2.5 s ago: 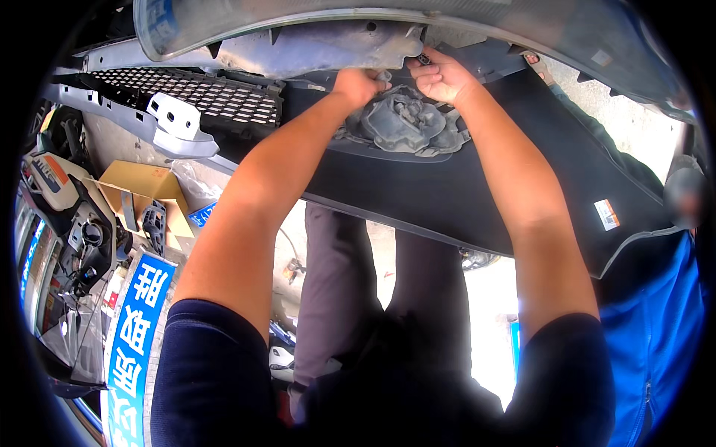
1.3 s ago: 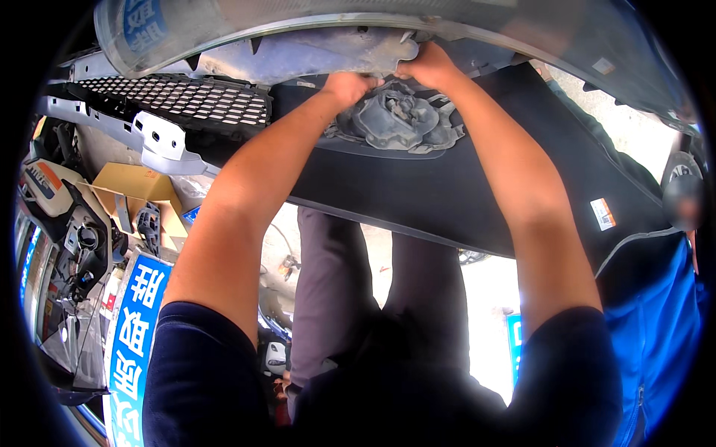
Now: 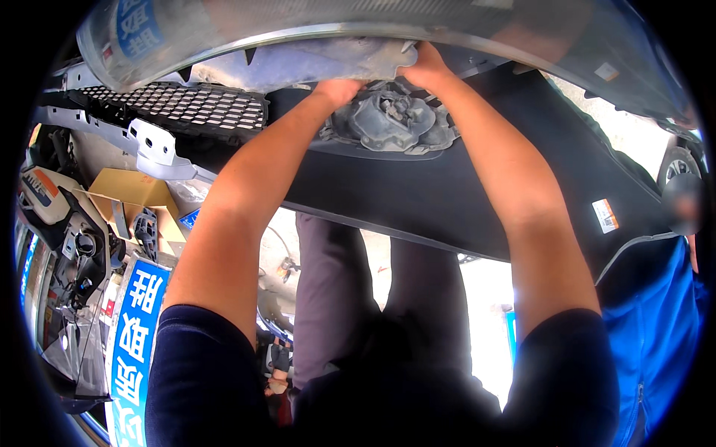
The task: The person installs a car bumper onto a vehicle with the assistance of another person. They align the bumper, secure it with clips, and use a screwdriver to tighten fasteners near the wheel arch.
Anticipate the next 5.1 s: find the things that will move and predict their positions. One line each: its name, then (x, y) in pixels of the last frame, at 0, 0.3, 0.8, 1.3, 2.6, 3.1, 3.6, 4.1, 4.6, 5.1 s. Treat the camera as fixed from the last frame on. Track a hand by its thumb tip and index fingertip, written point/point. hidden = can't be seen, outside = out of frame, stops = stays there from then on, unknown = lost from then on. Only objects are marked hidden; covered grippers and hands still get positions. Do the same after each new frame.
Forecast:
grey car front bumper: (380, 188) (381, 189) (379, 192) (381, 196) (364, 202) (360, 184) (201, 104) (147, 124) (126, 145) (97, 160)
left hand: (373, 80)/(365, 71) (373, 79)/(365, 68) (377, 81)/(366, 70) (375, 82)/(371, 71) (372, 91)/(371, 76) (356, 101)/(348, 91) (332, 112)/(316, 111) (134, 149)/(110, 103) (141, 119)/(134, 103) (98, 150)/(87, 135)
right hand: (388, 64)/(392, 60) (388, 65)/(391, 59) (391, 65)/(394, 60) (387, 70)/(388, 66) (384, 78)/(398, 93) (378, 88)/(400, 98) (371, 182)/(385, 154) (393, 168)/(397, 154) (211, 80)/(207, 64) (135, 301)/(136, 278)

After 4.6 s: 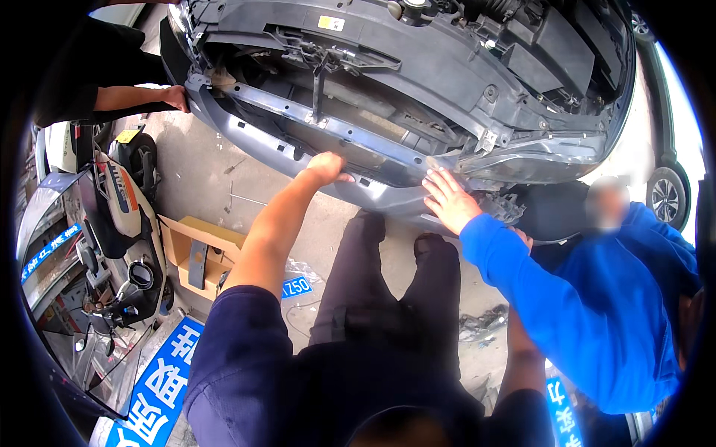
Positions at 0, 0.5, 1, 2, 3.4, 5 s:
grey car front bumper: (352, 190) (328, 188) (311, 166) (295, 164) (301, 162) (306, 169)
left hand: (349, 181)/(336, 168) (337, 182)/(323, 169) (302, 154)/(304, 127) (276, 126)/(258, 113) (279, 132)/(266, 115) (246, 149)/(245, 150)
right hand: (459, 179)/(442, 171) (352, 279)/(364, 262) (361, 199)/(380, 181) (361, 193)/(356, 181) (369, 188)/(367, 175) (367, 177)/(368, 164)

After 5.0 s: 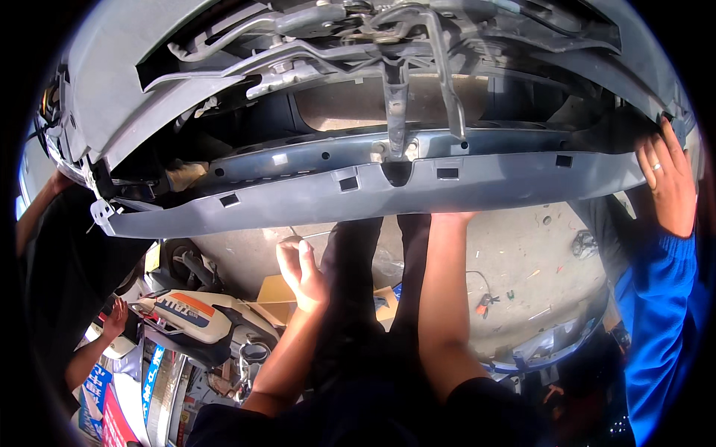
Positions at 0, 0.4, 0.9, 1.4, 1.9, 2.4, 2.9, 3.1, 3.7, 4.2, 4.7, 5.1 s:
grey car front bumper: (394, 199) (392, 205) (407, 193) (335, 188) (362, 165) (293, 185) (239, 212) (237, 206) (196, 186) (144, 196) (139, 192) (140, 187)
left hand: (305, 243)/(303, 242) (271, 201)/(288, 174) (198, 230)/(200, 217) (159, 194)/(141, 206) (161, 217)/(128, 217) (162, 183)/(130, 200) (175, 169)/(136, 189) (173, 167)/(141, 177) (163, 236)/(151, 232) (112, 173)/(93, 165) (106, 168)/(88, 165) (113, 173)/(96, 159)
right hand: (483, 172)/(472, 152) (481, 165)/(468, 147) (488, 169)/(475, 145) (487, 151)/(465, 128) (489, 152)/(469, 134) (484, 154)/(461, 136) (308, 214)/(307, 182) (207, 179)/(216, 141) (204, 197)/(209, 170) (209, 196)/(221, 174) (191, 191)/(224, 208) (182, 196)/(232, 215)

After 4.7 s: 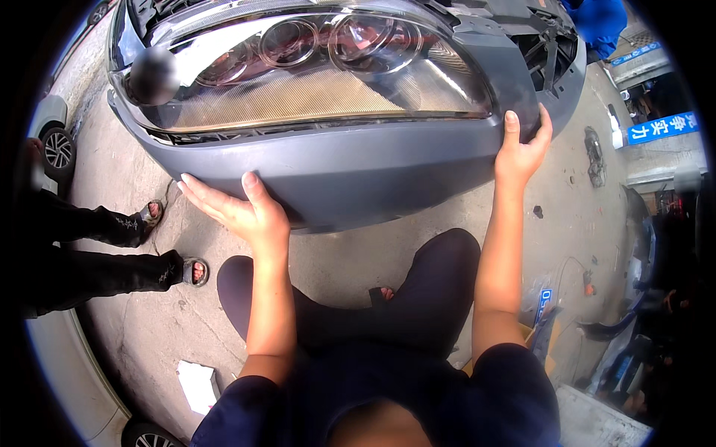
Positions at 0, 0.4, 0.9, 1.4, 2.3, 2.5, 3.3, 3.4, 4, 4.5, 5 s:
grey car front bumper: (380, 173) (377, 170) (354, 171) (359, 157) (338, 168) (339, 162) (312, 160) (311, 163) (310, 162) (324, 165) (351, 166)
left hand: (254, 168)/(185, 175) (254, 195)/(193, 187) (241, 200)/(271, 185) (235, 195)/(266, 185) (236, 206)/(264, 190) (235, 204)/(263, 186) (236, 205)/(266, 190) (236, 205)/(265, 190) (240, 205)/(266, 192) (236, 200)/(266, 189) (242, 198)/(267, 184)
right hand: (507, 112)/(540, 109) (512, 106)/(543, 116) (520, 105)/(544, 115) (472, 126)/(521, 118) (465, 128)/(510, 111) (429, 136)/(478, 106) (340, 172)/(349, 140) (339, 170)/(352, 139) (344, 166)/(355, 140) (331, 168)/(346, 144) (400, 123)/(462, 96)

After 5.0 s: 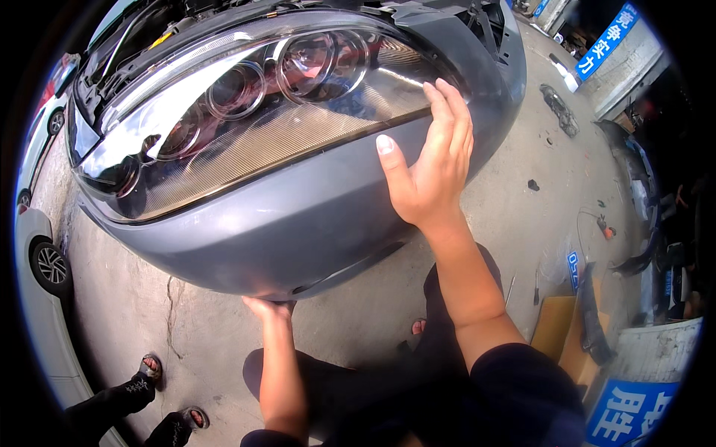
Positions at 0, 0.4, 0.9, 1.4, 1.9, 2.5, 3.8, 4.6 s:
grey car front bumper: (341, 212) (296, 232) (294, 221) (296, 222) (363, 178) (364, 192) (348, 198) (207, 252)
left hand: (242, 282)/(262, 260) (249, 291)/(265, 269) (235, 280)/(236, 280) (234, 282)/(250, 258) (229, 276)/(243, 249) (221, 265)/(229, 241) (181, 265)/(192, 243) (107, 208)/(102, 209)
right hand: (378, 142)/(428, 91) (397, 124)/(425, 79) (341, 158)/(382, 90) (335, 182)/(366, 130) (190, 284)/(206, 278) (208, 285)/(241, 277) (445, 125)/(466, 87) (212, 297)/(193, 272)

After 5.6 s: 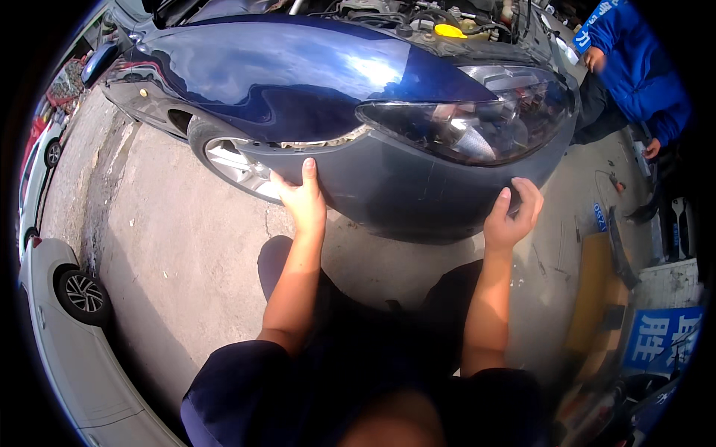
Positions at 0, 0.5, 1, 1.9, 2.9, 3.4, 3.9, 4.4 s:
grey car front bumper: (431, 196) (451, 194) (398, 181) (359, 180) (354, 156) (359, 149) (356, 170) (366, 174)
left hand: (307, 159)/(288, 154) (279, 155)/(266, 151) (300, 167)/(278, 160) (305, 175)/(303, 170) (303, 164)/(312, 166) (304, 162)/(305, 178) (298, 156)/(289, 172) (284, 155)/(287, 167)
right hand: (510, 190)/(523, 181) (502, 185)/(531, 176) (493, 197)/(527, 193) (455, 179)/(491, 198) (404, 147)/(450, 144) (417, 153)/(449, 142) (378, 230)/(395, 232) (378, 249)/(396, 234)

